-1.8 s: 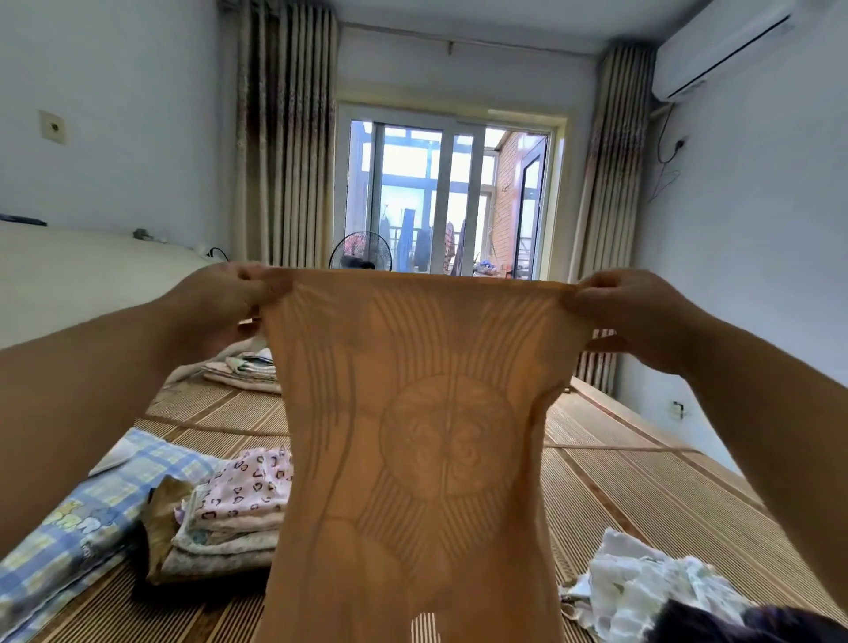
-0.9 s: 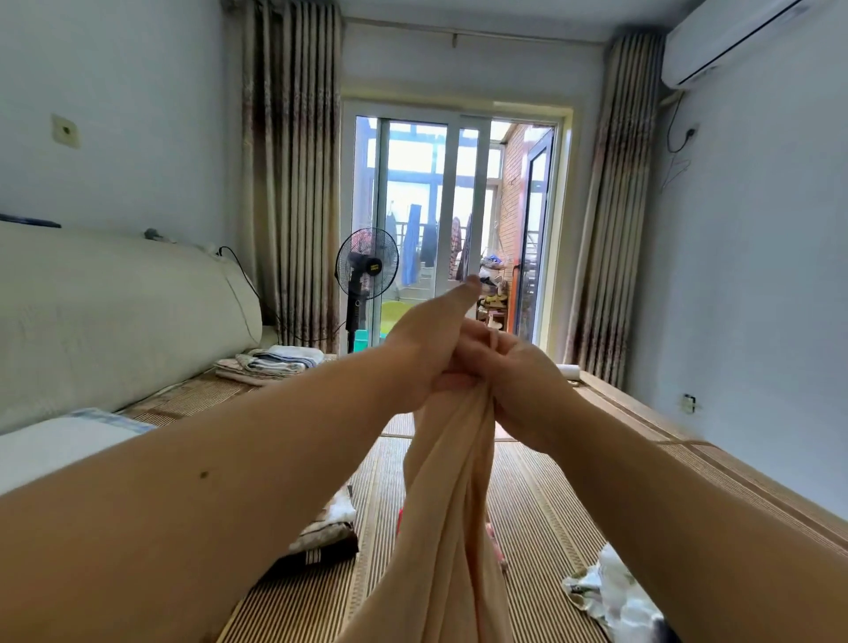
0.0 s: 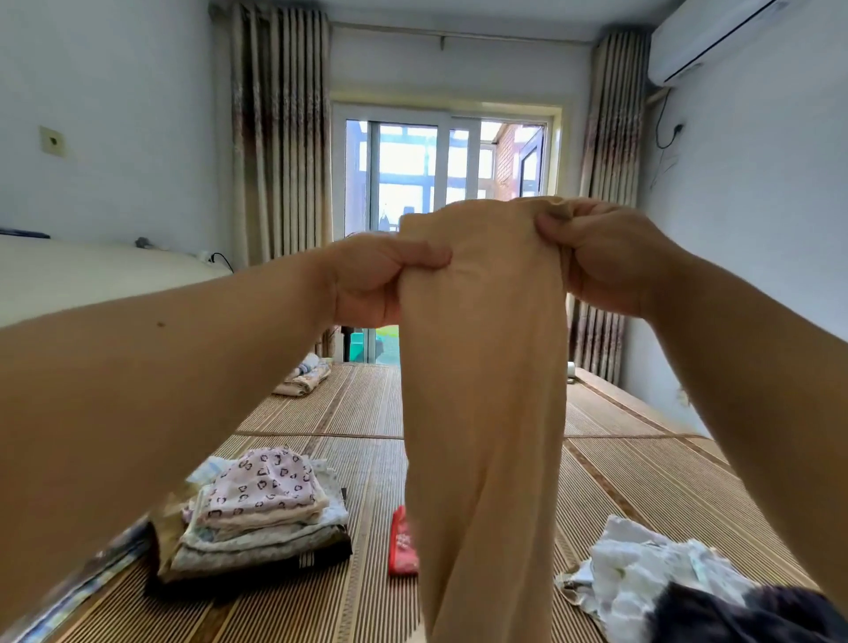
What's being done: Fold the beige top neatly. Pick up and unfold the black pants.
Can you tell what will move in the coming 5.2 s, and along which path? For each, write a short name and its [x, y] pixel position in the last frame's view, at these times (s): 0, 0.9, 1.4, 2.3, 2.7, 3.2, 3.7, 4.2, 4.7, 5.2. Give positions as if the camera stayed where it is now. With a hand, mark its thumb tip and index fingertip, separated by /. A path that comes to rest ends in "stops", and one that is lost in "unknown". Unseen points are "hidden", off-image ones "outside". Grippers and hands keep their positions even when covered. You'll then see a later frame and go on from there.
beige top: [484, 418] [450, 437] [464, 455] outside outside outside outside outside [445, 527] [441, 532]
left hand: [458, 265]/[468, 265] [400, 283]/[413, 285] [420, 381]/[422, 386] outside outside [398, 640]/outside outside outside/[430, 603] [422, 534]/[431, 504] [445, 552]/[418, 516]
right hand: [532, 217]/[509, 220] [513, 294]/[505, 298] [545, 393]/[531, 404] outside outside [497, 638]/outside outside outside/[464, 610] [465, 514]/[460, 491] [447, 548]/[469, 515]

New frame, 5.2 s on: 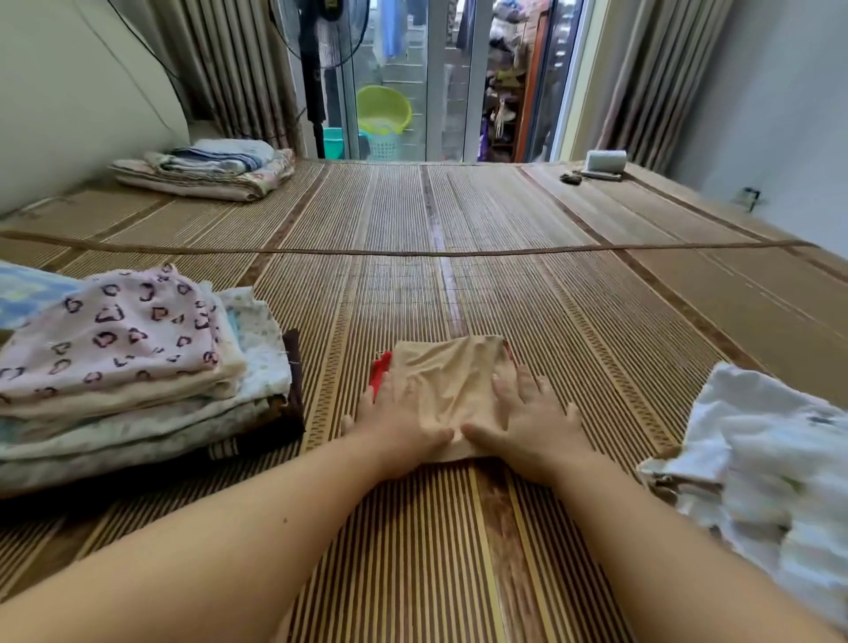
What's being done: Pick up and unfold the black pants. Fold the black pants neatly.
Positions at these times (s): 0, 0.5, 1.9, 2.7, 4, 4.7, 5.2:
beige top: [450, 394] [469, 470] stops
black pants: outside outside outside outside hidden [764, 628] [657, 201]
left hand: [457, 425]/[412, 367] outside/[746, 618] outside unknown
right hand: [462, 421]/[496, 364] outside outside unknown

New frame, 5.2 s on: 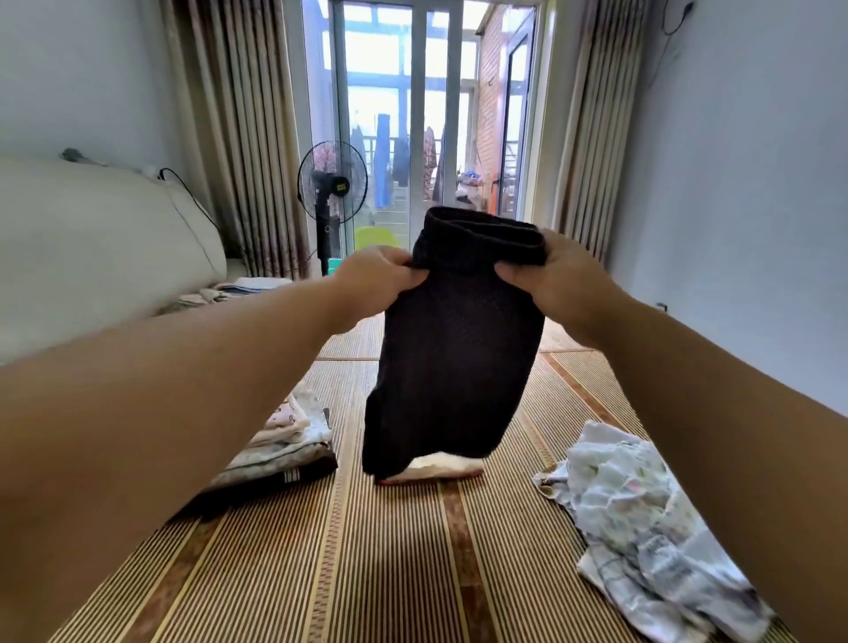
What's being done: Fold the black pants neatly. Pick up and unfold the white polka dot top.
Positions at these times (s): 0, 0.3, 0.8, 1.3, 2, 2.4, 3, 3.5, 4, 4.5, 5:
black pants: [457, 351] [458, 526] [444, 587] [439, 572] [439, 562] [436, 553] [423, 433] [420, 435] [464, 444] stops
white polka dot top: [689, 577] [689, 577] [689, 577] [689, 577] [689, 577] [689, 577] [689, 577] [689, 577] [689, 577] [837, 557] [757, 547]
left hand: [429, 274]/[434, 276] [415, 547]/[427, 545] [415, 604]/[401, 564] outside/[422, 623] [408, 522]/[381, 559] [415, 559]/[383, 511] [409, 442]/[374, 396] [413, 456]/[393, 431] [573, 579]/[561, 514] [683, 591]/[681, 542] [609, 509]/[616, 518]
right hand: [493, 268]/[484, 241] [499, 528]/[481, 506] [487, 591]/[497, 550] outside/[495, 641] [482, 539]/[512, 554] [469, 558]/[492, 525] [453, 428]/[466, 397] [438, 456]/[454, 428] [563, 530]/[581, 477] [692, 597]/[692, 549] [711, 561]/[691, 532]

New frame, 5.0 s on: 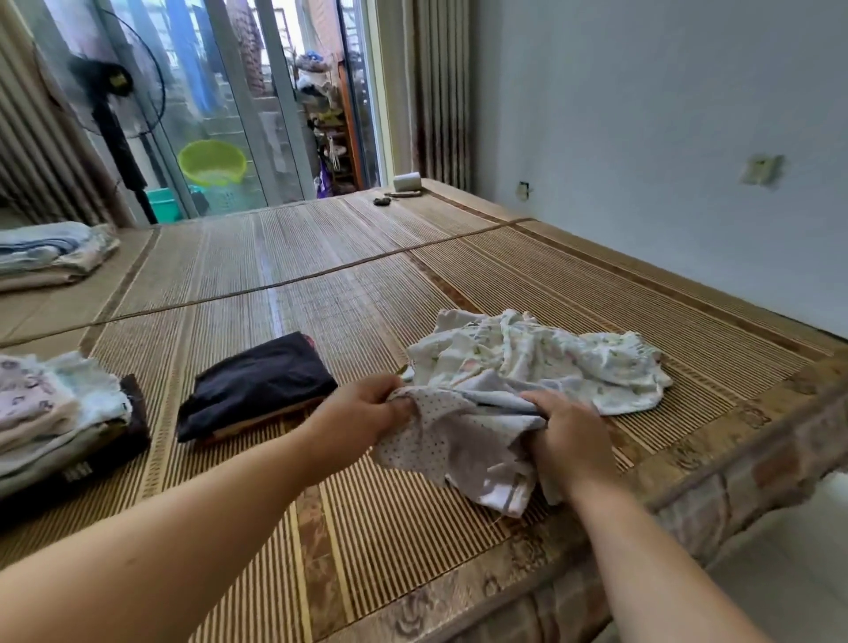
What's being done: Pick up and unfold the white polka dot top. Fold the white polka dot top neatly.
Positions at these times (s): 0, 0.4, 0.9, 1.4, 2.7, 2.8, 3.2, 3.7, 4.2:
white polka dot top: [466, 437] [325, 474] [143, 501] [108, 447] [262, 543] [235, 539] [53, 466] [245, 554] [247, 564]
left hand: [414, 403]/[419, 411] [138, 428]/[139, 386] outside outside [113, 477]/[114, 477] [48, 481]/[35, 494] outside [76, 461]/[66, 477] [35, 539]/[15, 560]
right hand: [524, 417]/[508, 394] [350, 385]/[328, 406] [235, 320]/[237, 340] [270, 318]/[259, 316] [328, 391]/[340, 390] [298, 359]/[311, 361] [136, 202]/[162, 224] [290, 391]/[299, 388] [340, 413]/[349, 421]

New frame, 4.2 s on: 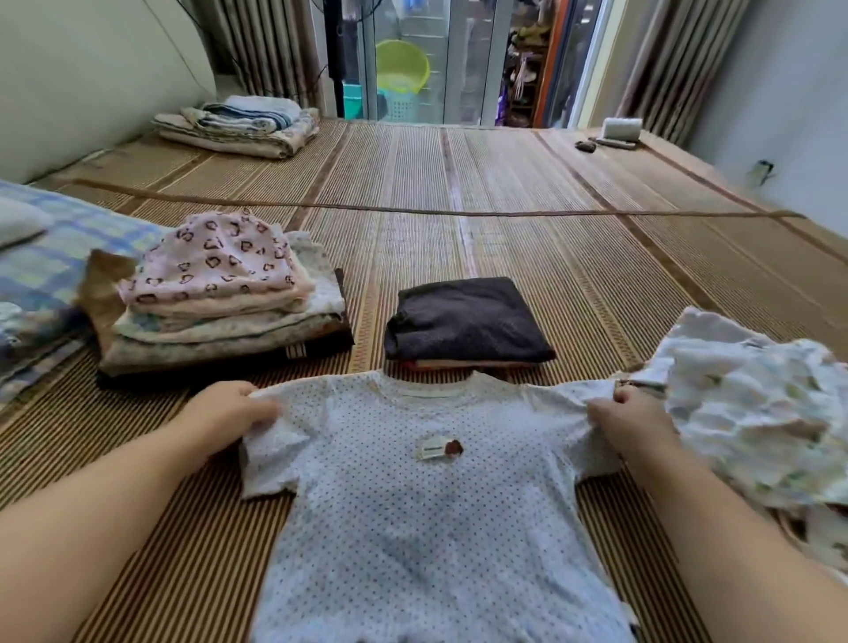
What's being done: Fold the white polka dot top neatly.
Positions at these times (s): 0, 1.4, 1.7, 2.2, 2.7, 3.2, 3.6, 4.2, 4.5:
white polka dot top: [437, 510] [439, 535] [435, 524] [486, 573] [507, 572] [490, 533] [466, 512] [495, 494] [483, 490]
left hand: [282, 407]/[264, 418] [298, 623]/[349, 601] [362, 532]/[370, 474] outside outside/[419, 637] [429, 451]/[421, 414] [435, 517]/[413, 523] [464, 501]/[471, 444] [463, 418]/[467, 361]
right hand: [584, 402]/[594, 416] [585, 573]/[547, 560] [446, 527]/[474, 479] [518, 515]/[512, 499] outside [559, 451]/[552, 448] [475, 493]/[539, 447] [478, 582]/[469, 520] [590, 555]/[583, 529]

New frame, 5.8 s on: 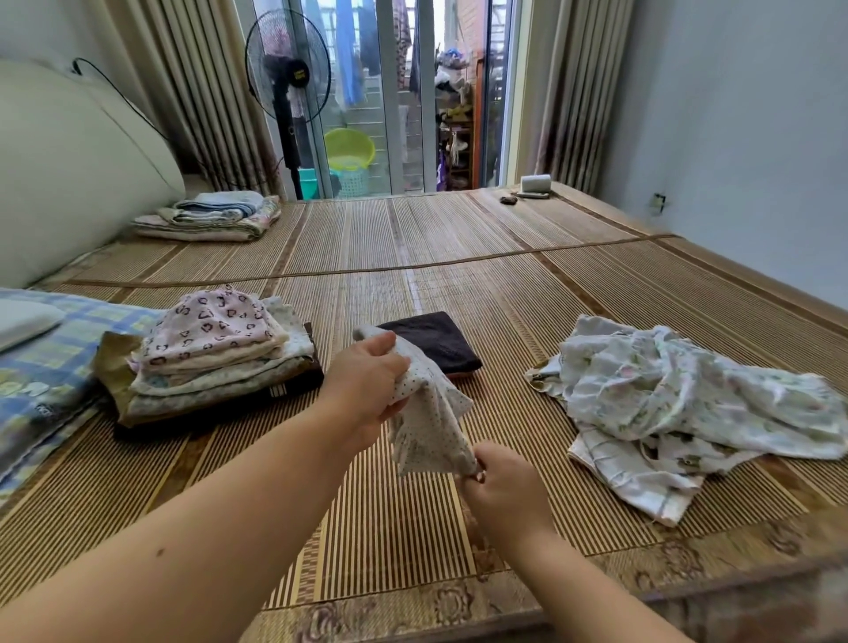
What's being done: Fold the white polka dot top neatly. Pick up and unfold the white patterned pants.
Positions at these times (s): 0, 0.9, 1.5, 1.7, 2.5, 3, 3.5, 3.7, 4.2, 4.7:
white polka dot top: [427, 411] [410, 514] [420, 464] [430, 400] [404, 338] [411, 340] stops
white floral patterned pants: [682, 391] [682, 391] [682, 391] [682, 391] [682, 391] [682, 391] [682, 391] [662, 395] [667, 430] [446, 493]
left hand: [404, 356]/[396, 332] [362, 553]/[352, 474] [396, 468]/[399, 397] [418, 408]/[429, 342] [416, 350]/[396, 318] [445, 388]/[444, 340] [642, 495]/[643, 413] [657, 446]/[644, 401] [590, 459]/[606, 466] [288, 471]/[284, 472]
right hand: [455, 457]/[464, 480] [456, 519]/[444, 520] [444, 438]/[427, 444] [457, 384]/[418, 398] [415, 336]/[407, 313] [444, 368]/[459, 333] [636, 434]/[650, 397] [659, 436]/[663, 396] [650, 449]/[649, 408] [574, 480]/[575, 437]

